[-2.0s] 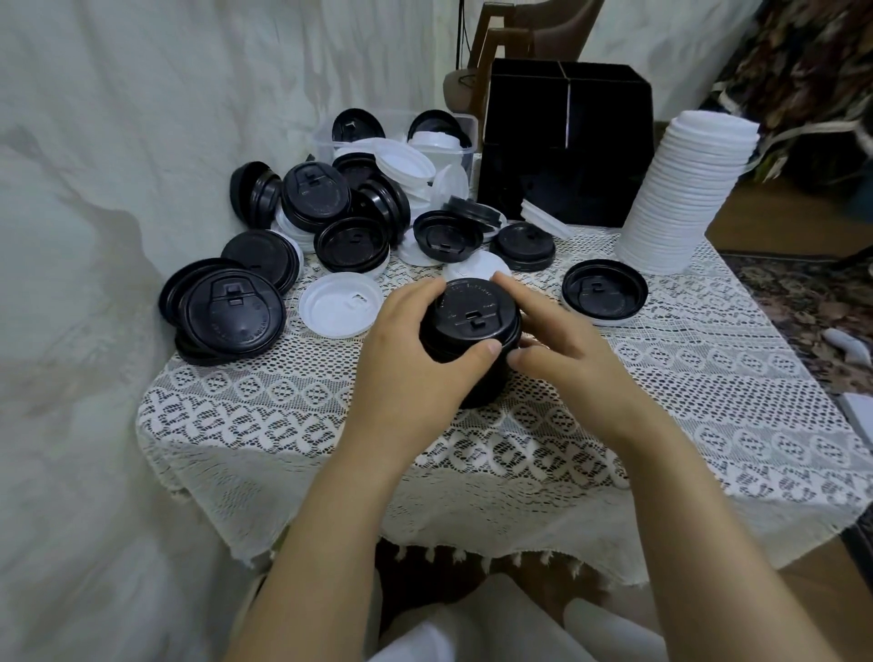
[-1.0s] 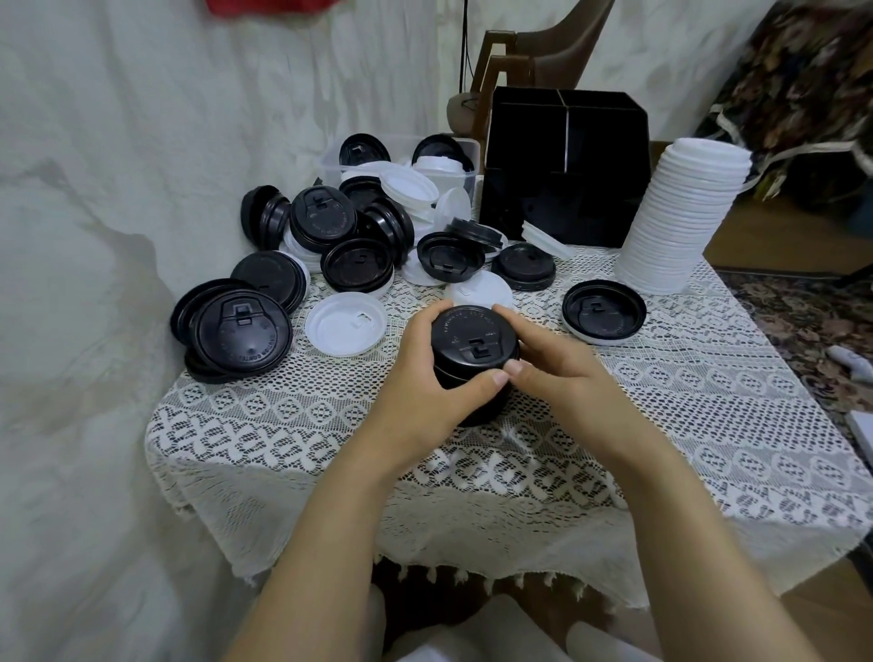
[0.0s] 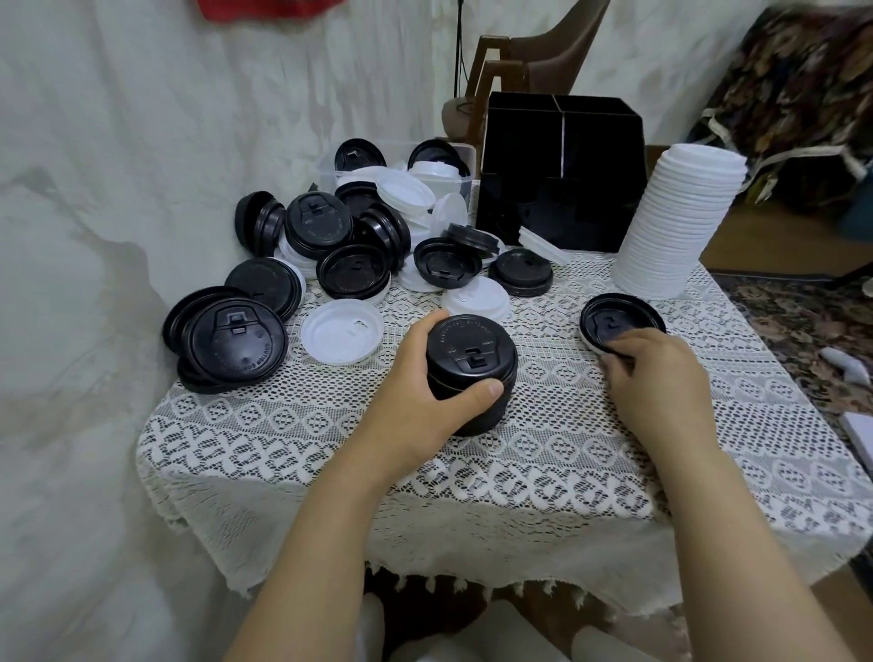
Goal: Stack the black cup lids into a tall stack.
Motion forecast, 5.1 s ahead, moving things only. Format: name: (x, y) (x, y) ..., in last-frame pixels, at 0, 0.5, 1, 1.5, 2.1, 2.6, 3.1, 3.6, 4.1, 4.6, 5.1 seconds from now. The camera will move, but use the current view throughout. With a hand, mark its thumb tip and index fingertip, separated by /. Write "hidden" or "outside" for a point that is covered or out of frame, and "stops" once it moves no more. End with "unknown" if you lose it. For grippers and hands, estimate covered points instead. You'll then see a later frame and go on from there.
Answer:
black cup lid: (621, 324) (615, 322) (593, 391) (558, 383) (558, 321) (480, 343) stops
black cup lid: (236, 337) (236, 337) (236, 337) (236, 337) (236, 337) (236, 337) (236, 337) (245, 335) (374, 382) (375, 402) (376, 399)
left hand: (493, 381)/(451, 307) (492, 381)/(452, 307) (494, 378)/(452, 307) (494, 378)/(451, 305) (505, 396)/(456, 316) (508, 401)/(463, 313) (415, 360)/(403, 297) (294, 361)/(223, 312) (388, 415)/(389, 344) (417, 406)/(366, 343) (420, 411)/(370, 331)
right hand: (606, 359)/(611, 347) (596, 345)/(609, 344) (593, 315)/(569, 335) (516, 405)/(545, 324) (532, 353)/(550, 285) (471, 384)/(458, 313) (463, 383)/(456, 320) stops

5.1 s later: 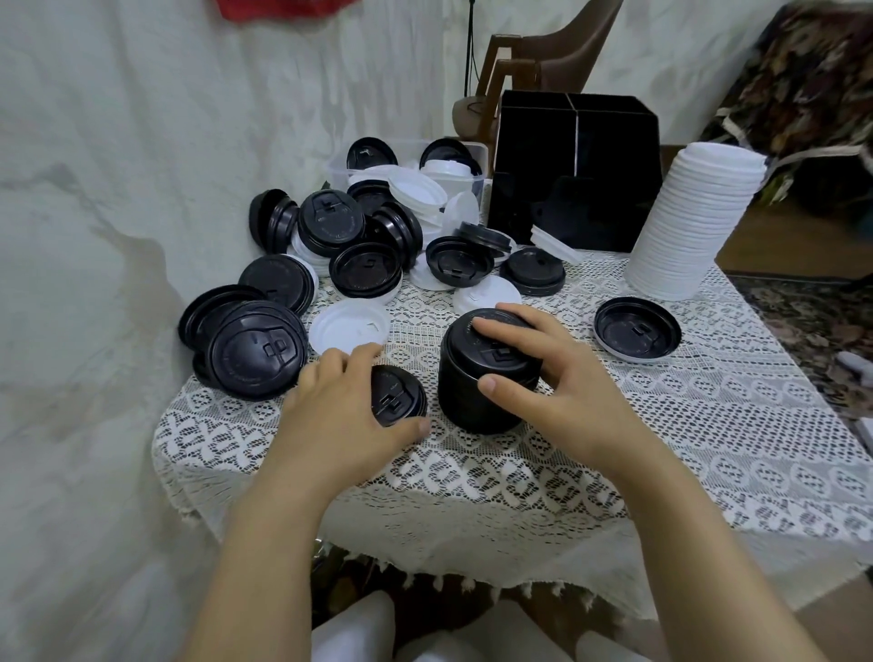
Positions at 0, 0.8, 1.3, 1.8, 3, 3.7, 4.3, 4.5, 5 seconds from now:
black cup lid: (389, 396) (491, 331) (499, 335) (501, 336) (503, 336) (503, 336) hidden hidden hidden
black cup lid: (637, 328) (637, 328) (637, 328) (637, 328) (633, 322) (587, 378) (506, 322) (497, 332) (495, 335)
left hand: (432, 408)/(382, 328) (525, 365)/(487, 286) (526, 368)/(499, 302) (529, 369)/(508, 310) (529, 367)/(513, 310) (528, 369)/(513, 313) (530, 382)/(473, 296) (533, 390)/(465, 291) (493, 391)/(470, 292)
right hand: (474, 381)/(467, 322) (480, 386)/(495, 310) (517, 392)/(508, 301) (532, 352)/(505, 306) (663, 288)/(643, 300) (561, 408)/(576, 334) (492, 362)/(487, 291) (490, 370)/(474, 299) (481, 370)/(475, 305)

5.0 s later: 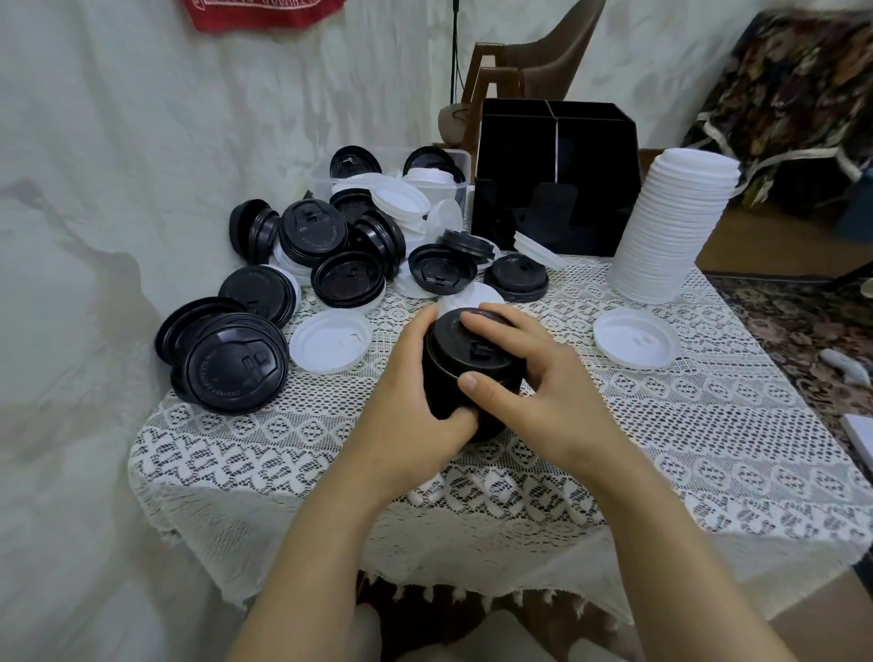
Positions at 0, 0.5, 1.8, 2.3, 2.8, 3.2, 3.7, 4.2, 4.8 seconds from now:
black cup lid: (235, 362) (236, 355) (405, 339) (472, 329) (471, 330) stops
left hand: (475, 400)/(450, 301) (288, 388)/(212, 330) (435, 370)/(414, 285) (483, 365)/(471, 286) (477, 372)/(475, 298) (492, 373)/(479, 306) stops
right hand: (460, 380)/(454, 314) (454, 375)/(455, 314) (456, 382)/(481, 306) (457, 379)/(479, 293) (501, 355)/(482, 303) (503, 366)/(485, 308) (516, 343)/(486, 305) (519, 305)/(523, 268) (501, 290)/(527, 263)

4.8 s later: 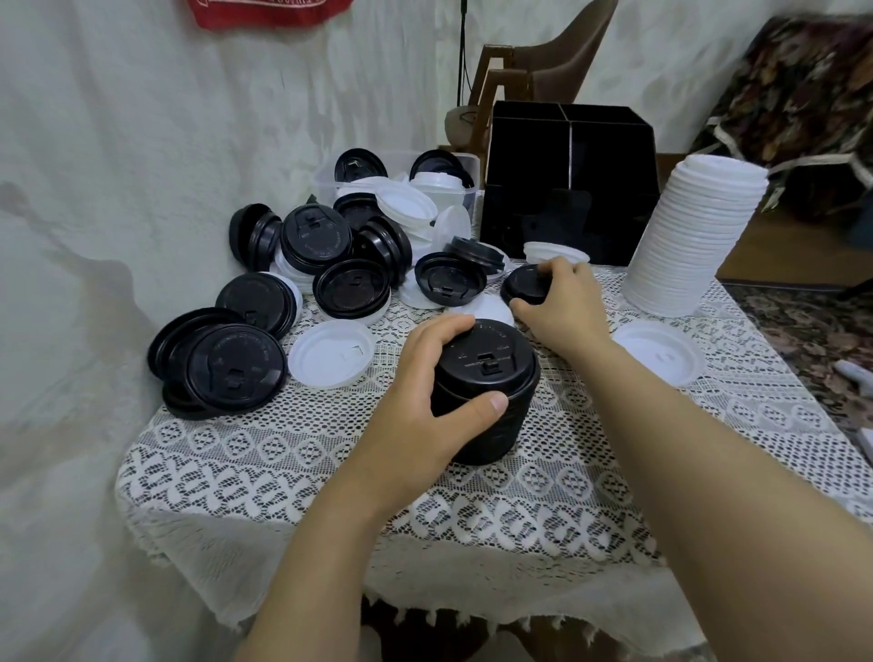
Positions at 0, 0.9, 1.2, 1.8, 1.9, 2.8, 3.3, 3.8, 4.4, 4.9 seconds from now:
black cup lid: (529, 285) (574, 410) (577, 408) (589, 390) (590, 392) (599, 368) (513, 338) (483, 350) stops
black cup lid: (236, 366) (236, 366) (236, 366) (236, 366) (236, 366) (236, 366) (236, 366) (236, 366) (238, 366) (275, 345)
left hand: (505, 399)/(489, 319) (507, 394)/(488, 316) (504, 390)/(488, 320) (507, 391)/(487, 316) (507, 392)/(488, 316) (502, 391)/(487, 318) (519, 409)/(464, 306) (497, 426)/(463, 308) (260, 414)/(217, 331) (307, 369)/(231, 313)
right hand: (512, 300)/(539, 272) (543, 434)/(575, 356) (553, 447)/(573, 355) (550, 424)/(595, 339) (551, 424)/(596, 338) (561, 393)/(612, 322) (479, 375)/(507, 297) (452, 394)/(471, 312) (452, 395)/(468, 316) (464, 388)/(468, 319)

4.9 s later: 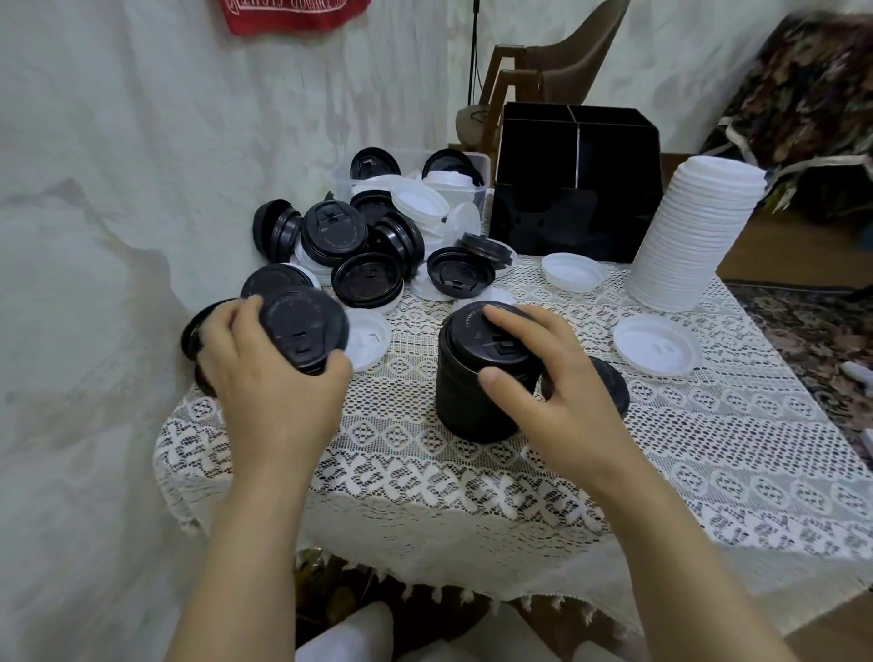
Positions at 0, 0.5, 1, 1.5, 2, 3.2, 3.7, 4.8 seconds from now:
black cup lid: (600, 388) (600, 388) (591, 387) (584, 386) (579, 386) (501, 321) (500, 327) (486, 340)
black cup lid: (300, 329) (468, 316) (498, 327) (498, 331) (497, 330) hidden hidden hidden
left hand: (329, 352)/(260, 299) (505, 344)/(440, 268) (535, 356)/(481, 286) (531, 360)/(487, 297) (533, 361)/(488, 300) (530, 375)/(474, 296) (531, 389)/(467, 296) (509, 388)/(474, 314)
right hand: (474, 368)/(478, 307) (480, 379)/(505, 306) (492, 383)/(515, 292) (495, 386)/(511, 298) (570, 422)/(576, 337) (507, 366)/(487, 298) (492, 361)/(481, 309) (478, 372)/(468, 320)

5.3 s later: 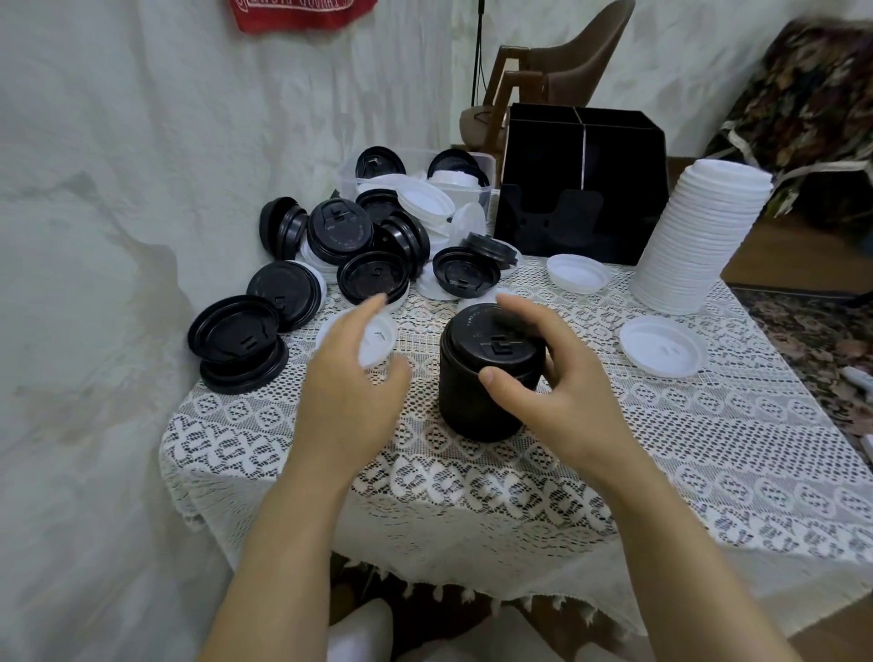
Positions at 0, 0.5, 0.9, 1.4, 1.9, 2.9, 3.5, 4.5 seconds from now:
black cup lid: (233, 329) (250, 323) (327, 323) (378, 371) (392, 381) (453, 317) (496, 333) (489, 332)
left hand: (399, 354)/(385, 291) (277, 356)/(278, 341) (307, 325)/(295, 296) (383, 387)/(355, 340) (410, 407)/(370, 333) (481, 337)/(423, 265) (526, 360)/(481, 294) (522, 372)/(485, 305)
right hand: (481, 376)/(487, 300) (481, 370)/(500, 297) (480, 369)/(500, 298) (481, 372)/(498, 301) (479, 374)/(496, 302) (491, 395)/(501, 303) (518, 389)/(504, 302) (516, 354)/(497, 305)

